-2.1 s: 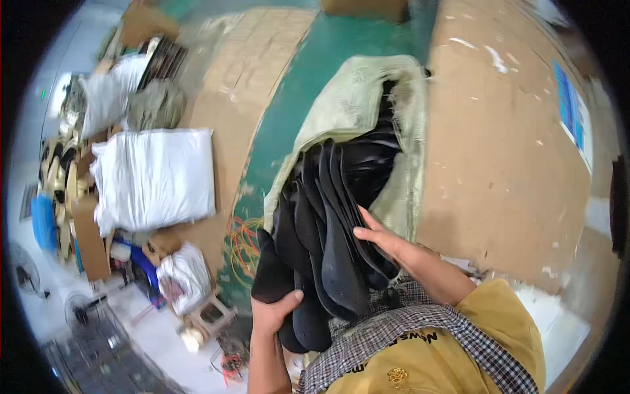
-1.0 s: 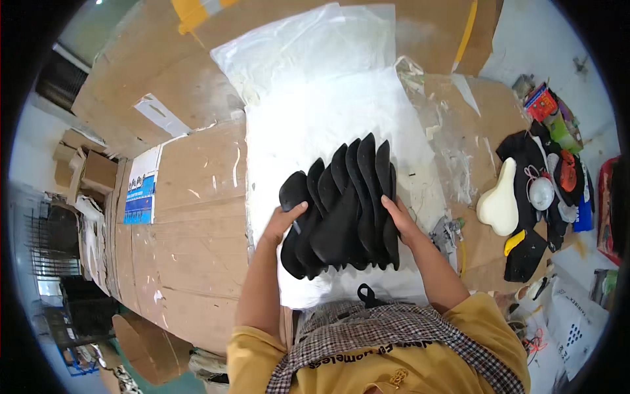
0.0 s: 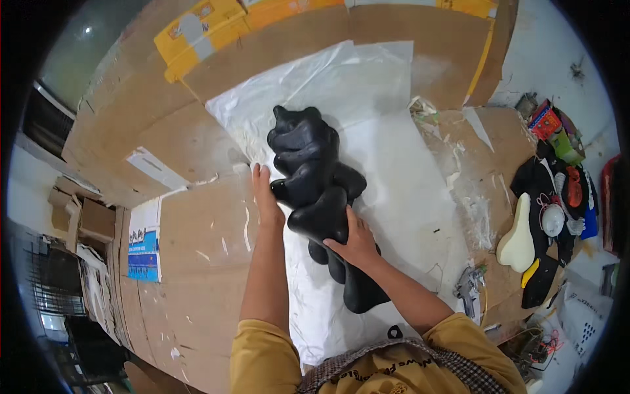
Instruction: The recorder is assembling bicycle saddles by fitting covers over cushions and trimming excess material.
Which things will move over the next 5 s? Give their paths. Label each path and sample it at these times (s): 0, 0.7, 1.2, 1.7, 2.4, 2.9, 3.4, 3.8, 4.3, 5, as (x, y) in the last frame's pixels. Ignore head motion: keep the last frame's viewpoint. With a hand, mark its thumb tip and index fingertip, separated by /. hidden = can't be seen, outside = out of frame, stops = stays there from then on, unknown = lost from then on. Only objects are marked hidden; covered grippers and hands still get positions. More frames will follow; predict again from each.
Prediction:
stack of black saddle covers: (320, 192) (320, 207) (327, 198) stops
black saddle cover: hidden hidden (335, 256) (342, 256) (349, 258) (326, 274) (355, 268) (353, 274) (449, 249) (524, 283)
metal spray gun: (470, 291) (470, 291) (470, 291) (470, 291) (468, 281) (480, 315) (470, 366) (477, 364) (475, 339) (470, 310)
left hand: (262, 168)/(257, 162) (264, 257)/(262, 251) (270, 344)/(271, 339) (327, 291)/(325, 286) (343, 296)/(343, 299) (317, 317)/(319, 312) (343, 304)/(343, 305) (340, 309)/(339, 310) (443, 303)/(444, 297) (499, 249)/(497, 234)
right hand: (329, 242)/(351, 206) (346, 270)/(364, 239) (486, 276)/(497, 266) (468, 298)/(477, 277) (458, 297)/(470, 280) (473, 326)/(485, 302) (459, 389)/(466, 361) (468, 385)/(476, 361) (452, 302)/(459, 291) (537, 297)/(539, 299)

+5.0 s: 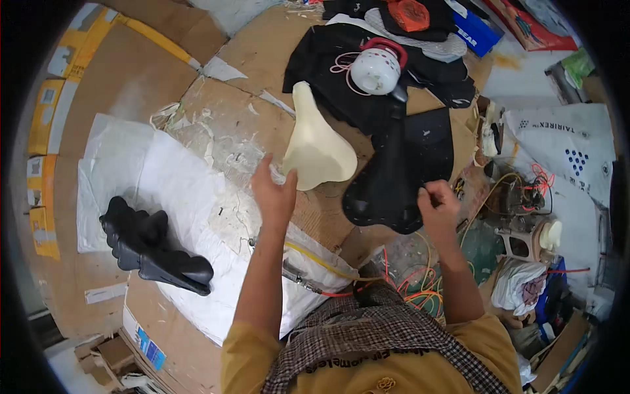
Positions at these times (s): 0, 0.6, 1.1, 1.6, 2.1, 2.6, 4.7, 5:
black saddle cover: (386, 182) (296, 186) stops
metal spray gun: (293, 271) (261, 269) (265, 251) (286, 287) (311, 380) (326, 349) hidden hidden
cream foam saddle cushion: (315, 148) (159, 292) (162, 371) (181, 305) (225, 240) (227, 241) hidden hidden
left hand: (295, 179)/(279, 166) (190, 321)/(171, 321) (201, 387)/(183, 393) (198, 323)/(189, 315) (229, 265)/(219, 256) (233, 265)/(224, 257) outside (349, 383)/(350, 373)
right hand: (418, 192)/(423, 194) (281, 269)/(269, 250) (291, 254)/(264, 238) (303, 279)/(295, 253) (338, 362)/(317, 323) (349, 337)/(341, 282) outside outside

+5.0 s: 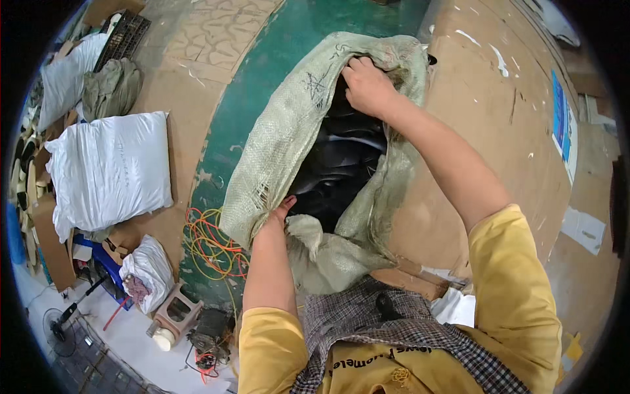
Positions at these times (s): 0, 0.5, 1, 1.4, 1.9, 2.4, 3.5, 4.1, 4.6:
stack of black saddle covers: (335, 163) (329, 151) (331, 156) (344, 174) (403, 241) (461, 367) (475, 379) (471, 373) (474, 366)
pale green woven sack: (325, 163) (359, 139) stops
left hand: (272, 183)/(278, 188) (277, 168)/(278, 170) (289, 188)/(282, 183) (284, 210)/(270, 196) (311, 261)/(305, 218) (446, 297)/(459, 269) (508, 377)/(513, 371) (509, 368)/(513, 362) (509, 376)/(508, 365)
right hand: (347, 90)/(347, 77) (325, 107)/(333, 88) (336, 104)/(337, 102) (350, 117)/(345, 114) (442, 226)/(432, 197) (456, 378)/(462, 356) (458, 369)/(455, 383) outside/(450, 393) outside/(469, 386)

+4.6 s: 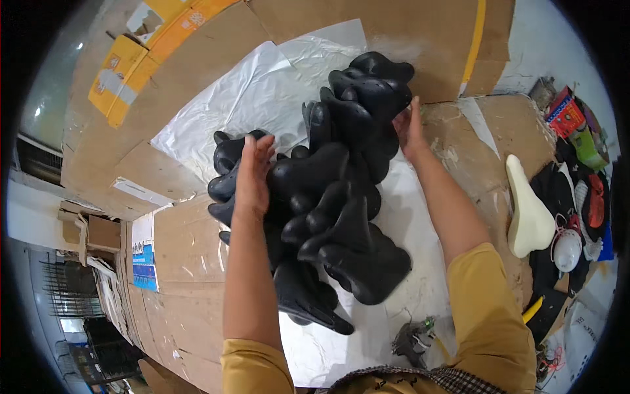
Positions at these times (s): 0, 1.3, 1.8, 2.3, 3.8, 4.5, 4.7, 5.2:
stack of black saddle covers: (345, 177) (329, 194) stops
stack of black saddle covers: hidden hidden hidden hidden outside outside outside (239, 391)
left hand: (251, 136)/(268, 134) (238, 234)/(234, 224) (289, 266)/(269, 252) outside outside outside outside outside
right hand: (411, 95)/(394, 99) (389, 256)/(388, 220) (384, 272)/(405, 238) (271, 355)/(260, 349) outside outside outside (229, 392)/(230, 392)

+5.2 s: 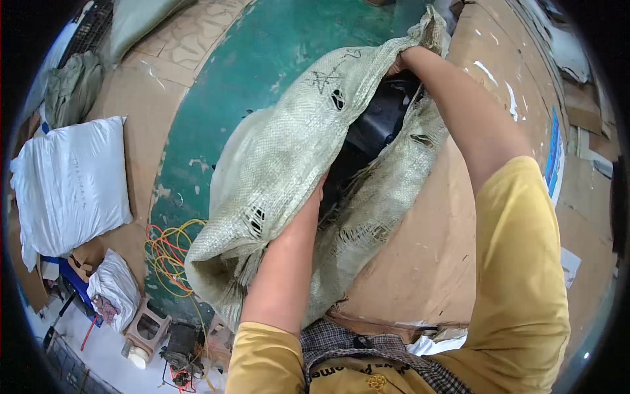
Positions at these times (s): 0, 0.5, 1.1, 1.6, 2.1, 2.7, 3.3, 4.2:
stack of black saddle covers: (374, 123) (346, 186) (202, 329) outside outside (432, 389) (423, 385) (430, 393)
left hand: (296, 150)/(312, 133) (299, 157)/(293, 150) (192, 308)/(200, 282) (314, 347)/(331, 329) (445, 393)/(444, 385) (457, 372)/(449, 364) (388, 381)/(413, 362) (413, 390)/(441, 374)
right hand: (365, 72)/(356, 63) (335, 147)/(343, 123) (213, 321)/(207, 264) (368, 378)/(374, 325) outside (415, 386)/(415, 390) outside/(387, 393) (433, 387)/(436, 380)

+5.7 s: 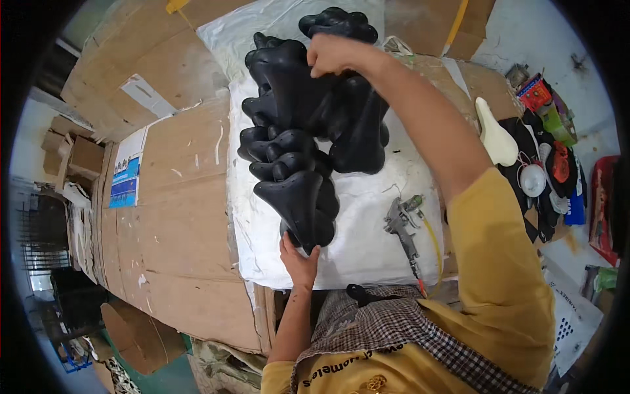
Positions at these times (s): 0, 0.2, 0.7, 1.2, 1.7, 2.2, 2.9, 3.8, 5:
pale green woven sack: (224, 364) (224, 364) (224, 364) (224, 364) (224, 364) (244, 385) (249, 384) (260, 371) (260, 369)
black saddle cover: (295, 84) (354, 51) (368, 132) (368, 132) (368, 132) hidden hidden hidden hidden
left hand: (319, 248)/(287, 232) (317, 248)/(286, 231) (311, 247)/(282, 230) (313, 258)/(284, 246) (261, 370)/(255, 369) (288, 352)/(281, 356) (305, 362)/(300, 358) (320, 355)/(318, 350) outside
right hand: (323, 72)/(324, 63) (392, 43)/(387, 32) (438, 153)/(452, 133) (471, 175)/(479, 160) (287, 331)/(278, 328) (248, 354)/(244, 359) (240, 344)/(244, 348) (263, 311)/(267, 313) (254, 358)/(253, 355)

